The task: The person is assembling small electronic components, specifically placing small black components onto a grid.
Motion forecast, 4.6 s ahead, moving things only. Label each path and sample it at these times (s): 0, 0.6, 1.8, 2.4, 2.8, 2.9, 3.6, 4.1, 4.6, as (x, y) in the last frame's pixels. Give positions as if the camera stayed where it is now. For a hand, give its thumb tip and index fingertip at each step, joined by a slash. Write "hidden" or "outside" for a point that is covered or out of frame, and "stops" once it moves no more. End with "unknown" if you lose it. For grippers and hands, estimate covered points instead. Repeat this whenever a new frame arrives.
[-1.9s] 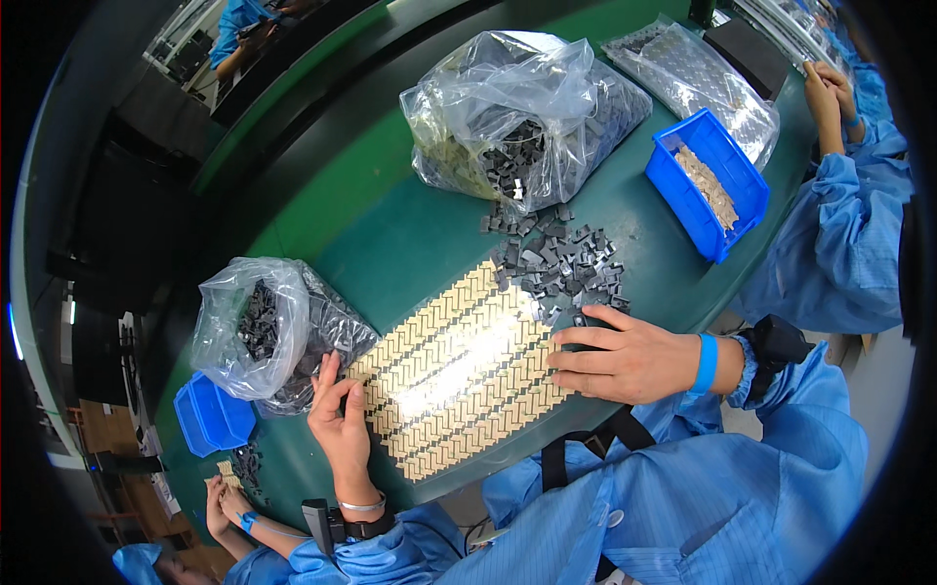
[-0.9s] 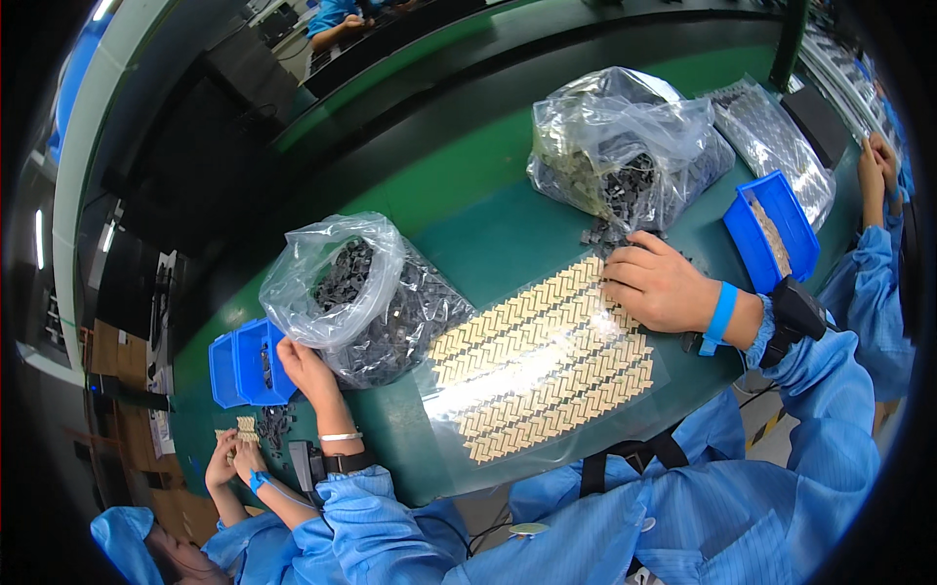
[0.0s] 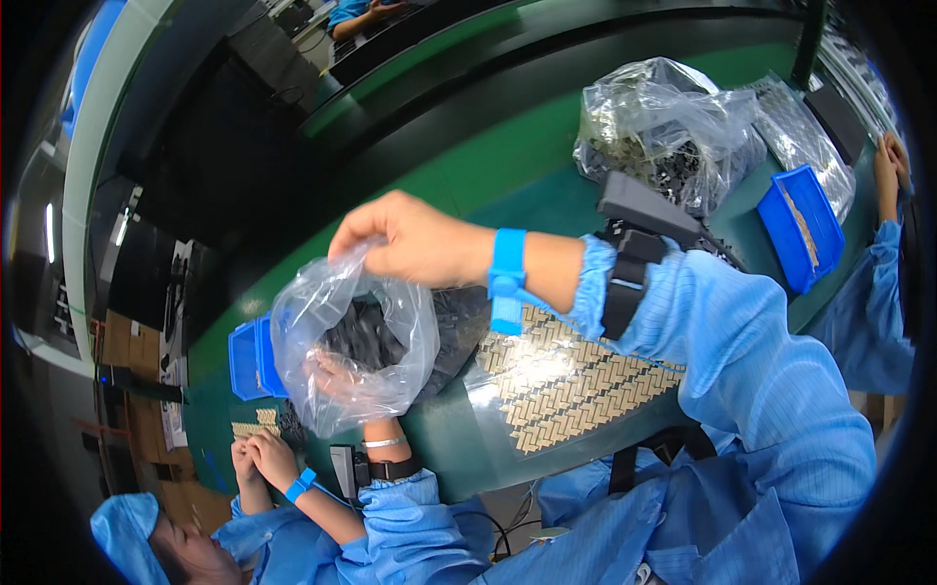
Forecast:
small clear plastic bag of black parts: (373, 336) (378, 313) (404, 328) stops
small tan-backed adhesive piece: hidden hidden (621, 443) (707, 395) (710, 375) (707, 375) (697, 378) (701, 370) (700, 371)
left hand: (334, 347)/(320, 350) (305, 387)/(310, 375) (622, 454)/(630, 452) (700, 402)/(703, 396) (698, 391)/(702, 378) (700, 391)/(704, 378) (699, 387)/(702, 383) (698, 381)/(698, 373) (693, 378)/(692, 361)
right hand: (369, 261)/(346, 254) (416, 333)/(380, 316) (679, 444)/(668, 416) (723, 401)/(720, 393) (729, 379)/(733, 361) (726, 383)/(730, 363) (742, 346)/(739, 345) (723, 372)/(713, 366) (720, 372)/(707, 367)

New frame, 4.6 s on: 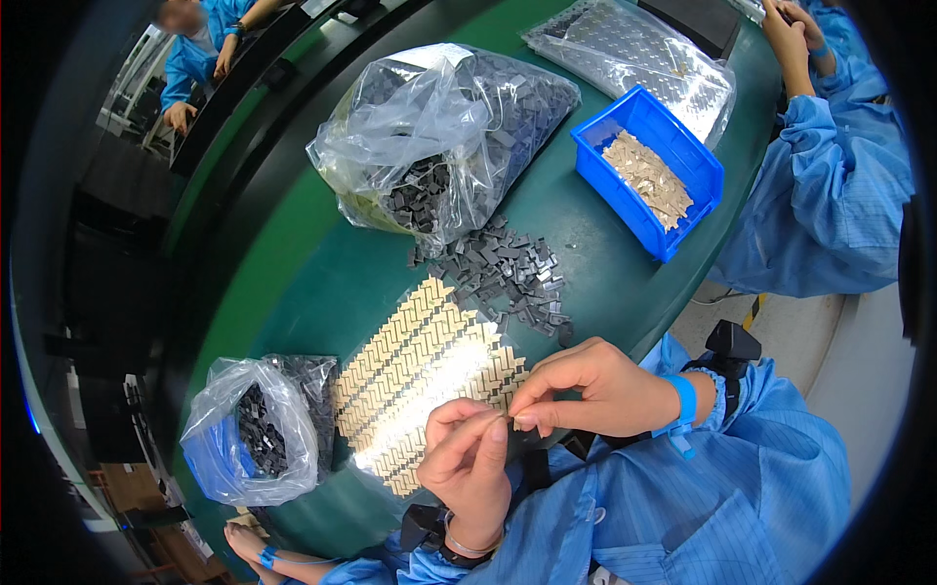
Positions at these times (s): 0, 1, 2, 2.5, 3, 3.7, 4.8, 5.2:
small tan-backed adhesive piece: (508, 418) (482, 415) (554, 335) (584, 297) (579, 298) (491, 402) stops
small flat black component: hidden hidden hidden hidden hidden (500, 406) (484, 422) (485, 418)
left hand: (505, 425)/(497, 408) (482, 430)/(473, 418) (559, 410)/(554, 394) (545, 347)/(536, 329) (532, 363)/(533, 350) (489, 415)/(483, 383) (491, 436)/(476, 400) (492, 433)/(477, 399)
right hand: (529, 419)/(517, 413) (686, 168)/(686, 163) (587, 377)/(593, 366) (596, 298)/(596, 295) (590, 333)/(585, 299) (506, 411)/(495, 394) (500, 418)/(502, 415) (499, 416)/(504, 413)

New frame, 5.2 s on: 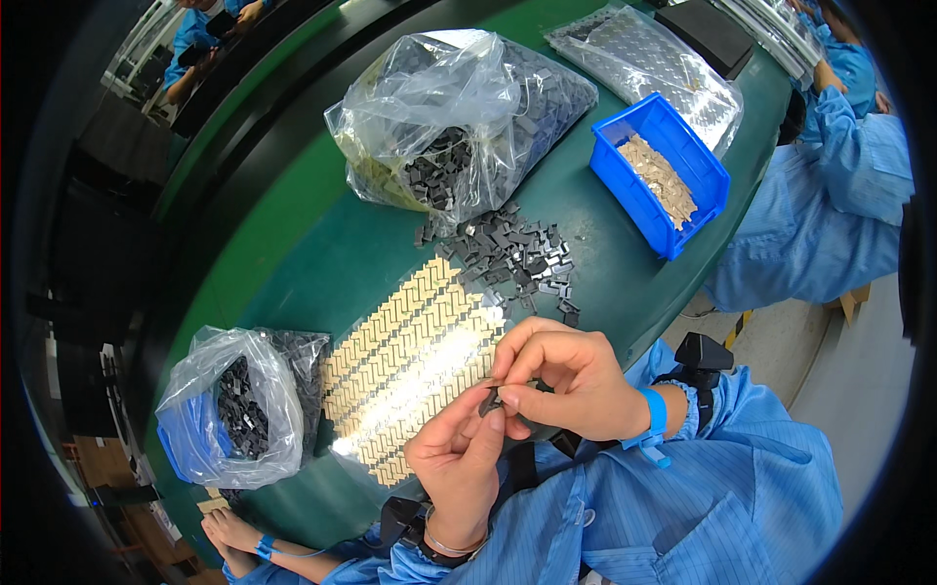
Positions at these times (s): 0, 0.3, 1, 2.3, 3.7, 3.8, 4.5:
left hand: (496, 418)/(482, 382) (498, 419)/(485, 383) (490, 413)/(483, 381) (501, 415)/(490, 374) (483, 422)/(497, 388) (482, 423)/(496, 389) (301, 436)/(264, 417)
right hand: (507, 399)/(512, 396) (507, 401)/(514, 397) (504, 402)/(512, 396) (519, 403)/(513, 389) (505, 420)/(512, 399) (505, 421)/(512, 400) (549, 399)/(538, 381)

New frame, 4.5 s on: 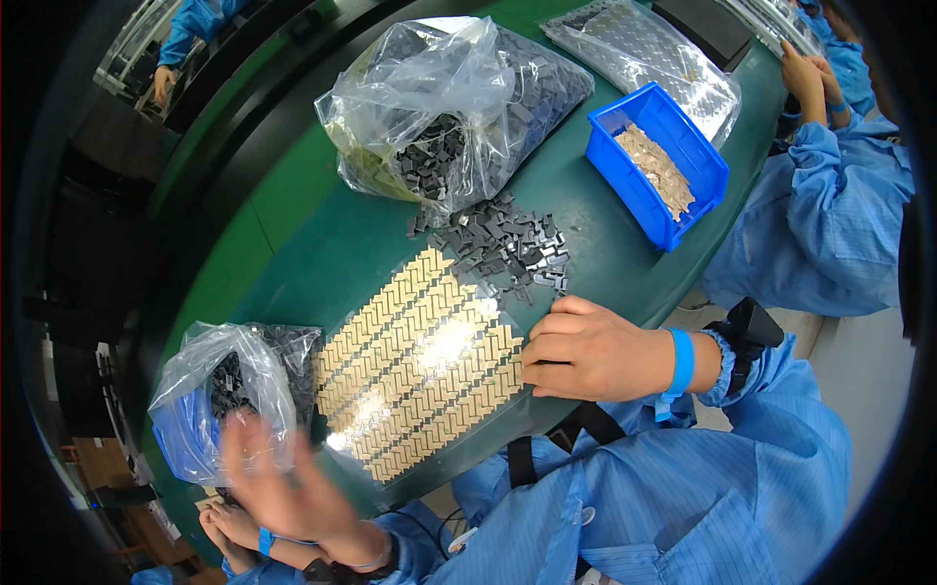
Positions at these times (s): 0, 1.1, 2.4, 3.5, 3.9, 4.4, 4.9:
left hand: (293, 433)/(255, 414) (506, 401)/(496, 367) (513, 456)/(536, 446) (475, 418)/(497, 405) (483, 412)/(495, 398) (470, 413)/(462, 400) (474, 410)/(471, 395)
right hand: (543, 392)/(532, 375) (535, 384)/(531, 375) (560, 453)/(544, 443) (521, 402)/(508, 396) (506, 404)/(494, 403) (501, 408)/(485, 407) (491, 408)/(470, 404)

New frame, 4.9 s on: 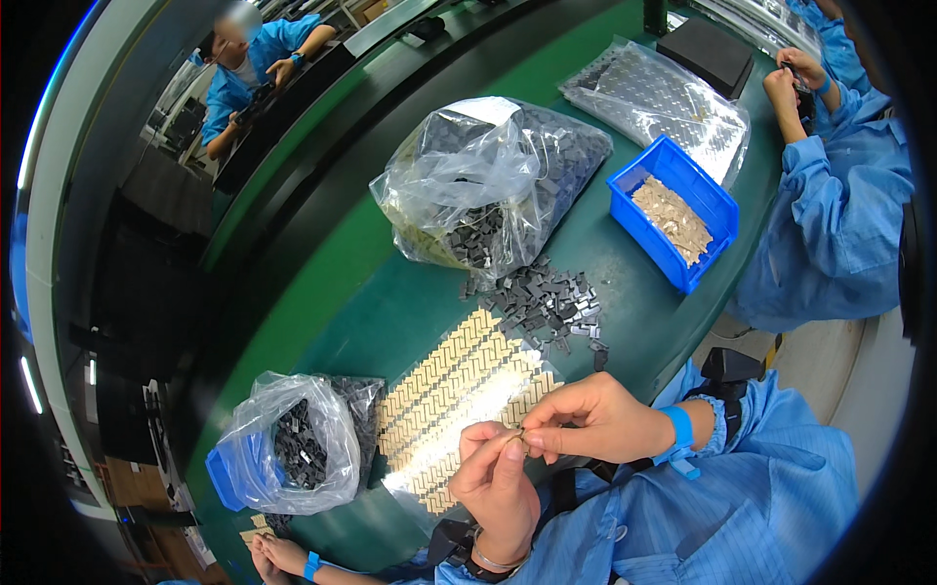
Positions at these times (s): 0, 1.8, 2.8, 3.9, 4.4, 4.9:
small tan-backed adhesive piece: (521, 436) (357, 478) hidden (628, 310) (624, 301) (615, 282)
left hand: (522, 444)/(519, 432) (359, 501)/(354, 486) (525, 498)/(539, 487) (602, 363)/(604, 338) (572, 360)/(573, 347) (328, 466)/(317, 433)

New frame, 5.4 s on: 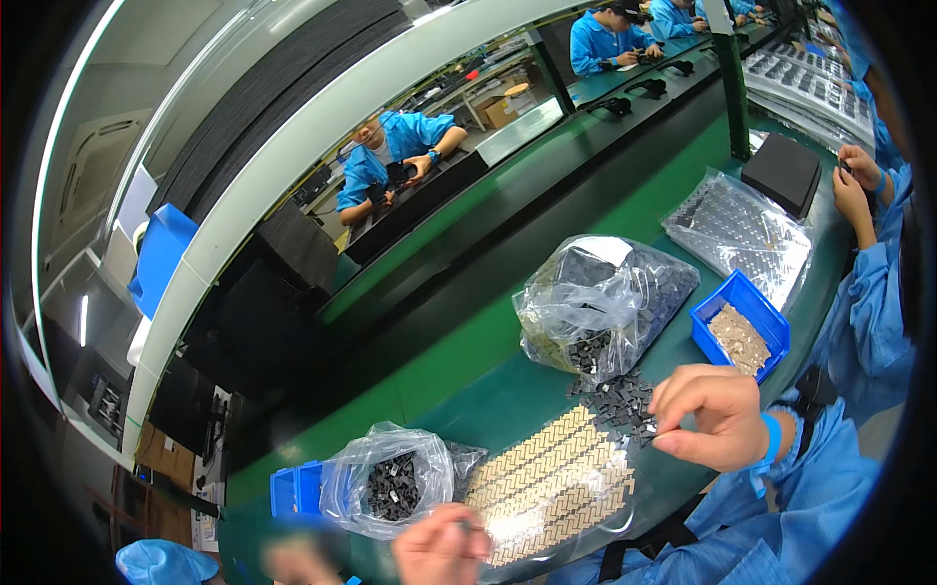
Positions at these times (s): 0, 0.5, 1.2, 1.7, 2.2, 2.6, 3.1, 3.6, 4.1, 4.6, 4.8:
small tan-backed adhesive piece: (650, 437) (622, 506) (618, 503) (676, 422) (752, 181) (623, 445) (614, 479) (620, 481) (599, 486) stops
small flat black component: (466, 526) (621, 515) (614, 515) (581, 521) (595, 521) (590, 518) (589, 510) (585, 510) (593, 499) stops
left hand: (448, 528)/(459, 506) (611, 513)/(616, 501) (606, 515)/(615, 495) (595, 527)/(598, 504) (573, 528)/(579, 508) (569, 521)/(586, 505) (572, 519)/(579, 497) (573, 521)/(575, 498) (592, 511)/(585, 487) stops
right hand: (648, 454)/(653, 441) (628, 521)/(630, 492) (623, 525)/(620, 499) (805, 446)/(801, 290) (843, 325)/(739, 180) (636, 455)/(634, 443) (624, 486)/(623, 482) (630, 490)/(630, 488) (614, 489)/(608, 487) (607, 497)/(607, 495) (605, 494)/(607, 491)

